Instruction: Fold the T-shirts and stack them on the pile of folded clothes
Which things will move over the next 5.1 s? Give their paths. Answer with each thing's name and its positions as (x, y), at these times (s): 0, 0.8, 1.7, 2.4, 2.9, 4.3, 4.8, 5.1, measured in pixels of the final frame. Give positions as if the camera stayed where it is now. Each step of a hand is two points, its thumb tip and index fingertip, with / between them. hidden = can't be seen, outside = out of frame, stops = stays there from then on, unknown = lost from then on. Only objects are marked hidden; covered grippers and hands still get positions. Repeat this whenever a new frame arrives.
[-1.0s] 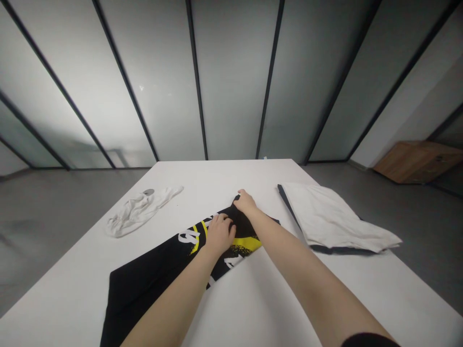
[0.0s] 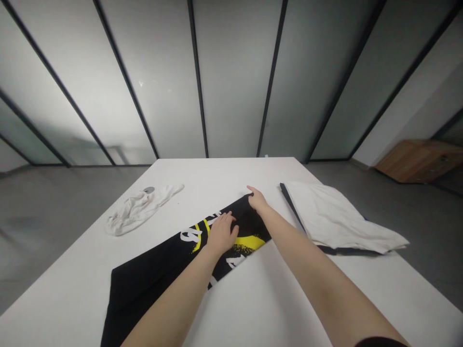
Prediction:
black T-shirt with yellow and white print: (188, 254) (189, 254) (187, 251) (203, 260) stops
left hand: (235, 227)/(236, 223) (230, 224)/(231, 225) (224, 221)/(225, 226) (219, 246)/(216, 248) (217, 247)/(214, 248) (213, 247)/(214, 247) (211, 239)/(210, 243) (223, 243)/(218, 234)
right hand: (248, 197)/(247, 187) (230, 207)/(224, 202) (253, 197)/(253, 196) (238, 222)/(233, 214) (231, 234)/(231, 230) (233, 236)/(232, 231) (235, 229)/(234, 227) (232, 231)/(229, 225)

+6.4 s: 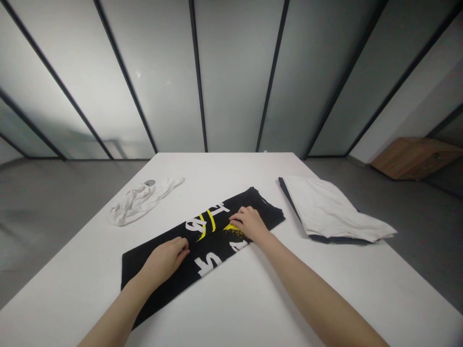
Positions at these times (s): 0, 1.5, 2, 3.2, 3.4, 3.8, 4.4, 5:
black T-shirt with yellow and white print: (198, 250) (214, 242) (212, 245) (218, 245) (218, 245) (216, 245) (215, 252) (215, 252)
left hand: (186, 250)/(185, 254) (216, 215)/(216, 210) (197, 240)/(197, 226) (221, 213)/(218, 215) (220, 215)/(218, 216) (220, 221)/(214, 222) (214, 236)/(212, 235) (216, 236)/(211, 240)
right hand: (230, 220)/(230, 219) (235, 202)/(237, 192) (235, 236)/(232, 227) (240, 220)/(242, 223) (241, 220)/(242, 223) (239, 222)/(240, 222) (239, 224)/(235, 220) (239, 222)/(236, 219)

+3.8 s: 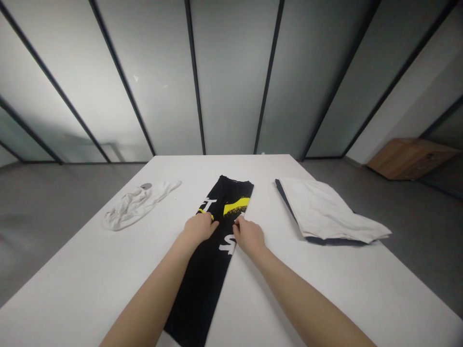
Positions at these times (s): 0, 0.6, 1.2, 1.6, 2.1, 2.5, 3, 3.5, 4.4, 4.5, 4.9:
black T-shirt with yellow and white print: (212, 249) (211, 256) (211, 256) (204, 250) (209, 249) (209, 248) (225, 231) (223, 231) (224, 230) stops
left hand: (217, 224)/(210, 225) (210, 239)/(208, 238) (212, 240)/(207, 244) (201, 228)/(198, 229) (202, 222)/(198, 216) (197, 229)/(197, 215) (205, 230)/(208, 217) (201, 242)/(203, 218) (181, 304)/(195, 283) (185, 295)/(194, 283) (200, 272)/(207, 269)
right hand: (235, 225)/(237, 225) (236, 227)/(232, 223) (236, 225)/(233, 222) (203, 276)/(206, 270) (241, 211)/(242, 203) (241, 196)/(238, 191) (244, 180)/(244, 172) (238, 241)/(239, 224) (244, 292)/(238, 291) (245, 278)/(239, 280) (252, 279)/(242, 266)

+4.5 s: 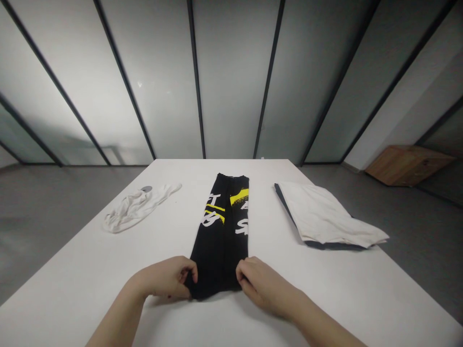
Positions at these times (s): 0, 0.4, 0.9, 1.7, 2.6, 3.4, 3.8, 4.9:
black T-shirt with yellow and white print: (224, 233) (227, 233) (232, 245) (232, 249) (233, 250) (235, 248) (236, 258) (234, 259)
left hand: (184, 299)/(193, 287) (200, 275)/(207, 272) (207, 317)/(213, 310) outside/(236, 326) (227, 218)/(226, 211) (202, 197)/(210, 191) (213, 207)/(217, 204) (203, 210)/(201, 206)
right hand: (245, 282)/(238, 283) (252, 283)/(241, 269) (269, 303)/(264, 307) (245, 304)/(241, 300) (234, 227)/(233, 213) (254, 195)/(246, 190) (245, 206)/(245, 199) (249, 210)/(253, 204)

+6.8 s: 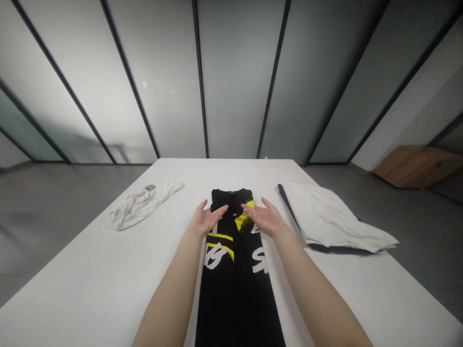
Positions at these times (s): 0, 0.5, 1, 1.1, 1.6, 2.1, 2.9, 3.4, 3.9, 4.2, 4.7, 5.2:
black T-shirt with yellow and white print: (234, 261) (235, 259) (235, 264) (235, 264) (236, 267) (236, 269) (237, 269) (236, 268) (234, 237) (235, 238) (235, 246) (232, 216)
left hand: (208, 200)/(219, 203) (206, 195)/(217, 195) (221, 207)/(222, 209) (221, 207)/(221, 207) (212, 199)/(214, 207) (221, 204)/(224, 209) (220, 211)/(223, 212) (225, 212)/(224, 214) (223, 193)/(223, 195) (222, 206)/(221, 205) (221, 257)/(213, 235) (224, 231)/(223, 218)
right hand: (258, 198)/(250, 203) (262, 193)/(251, 199) (246, 208)/(250, 210) (246, 207)/(248, 208) (255, 200)/(253, 206) (248, 205)/(245, 210) (248, 217)/(245, 216) (247, 214)/(243, 215) (244, 195)/(242, 194) (247, 206)/(245, 203) (255, 252)/(258, 233) (244, 226)/(244, 213)

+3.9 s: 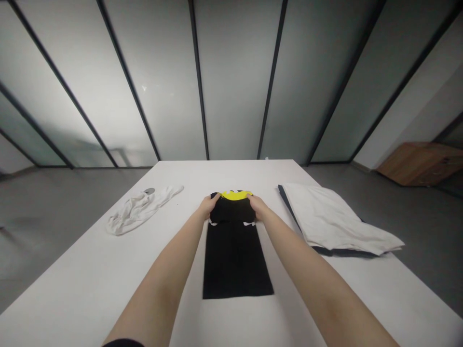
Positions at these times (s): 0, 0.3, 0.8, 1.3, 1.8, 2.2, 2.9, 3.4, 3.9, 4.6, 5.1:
black T-shirt with yellow and white print: (234, 240) (235, 242) (235, 250) (231, 219) (232, 214) stops
left hand: (223, 195)/(222, 197) (222, 209)/(221, 208) (221, 261)/(212, 239) (223, 234)/(223, 221) (218, 230)/(219, 223) (214, 240)/(215, 233) (214, 239)/(216, 236) (210, 233)/(213, 229) (207, 235)/(211, 235) (215, 241)/(218, 243) (219, 243)/(223, 238)
right hand: (244, 197)/(242, 196) (247, 209)/(244, 206) (255, 256)/(258, 236) (244, 229)/(244, 216) (251, 226)/(248, 219) (252, 233)/(250, 226) (256, 230)/(252, 229) (253, 232)/(251, 228) (256, 232)/(251, 228) (250, 239)/(243, 237) (248, 243)/(241, 234)

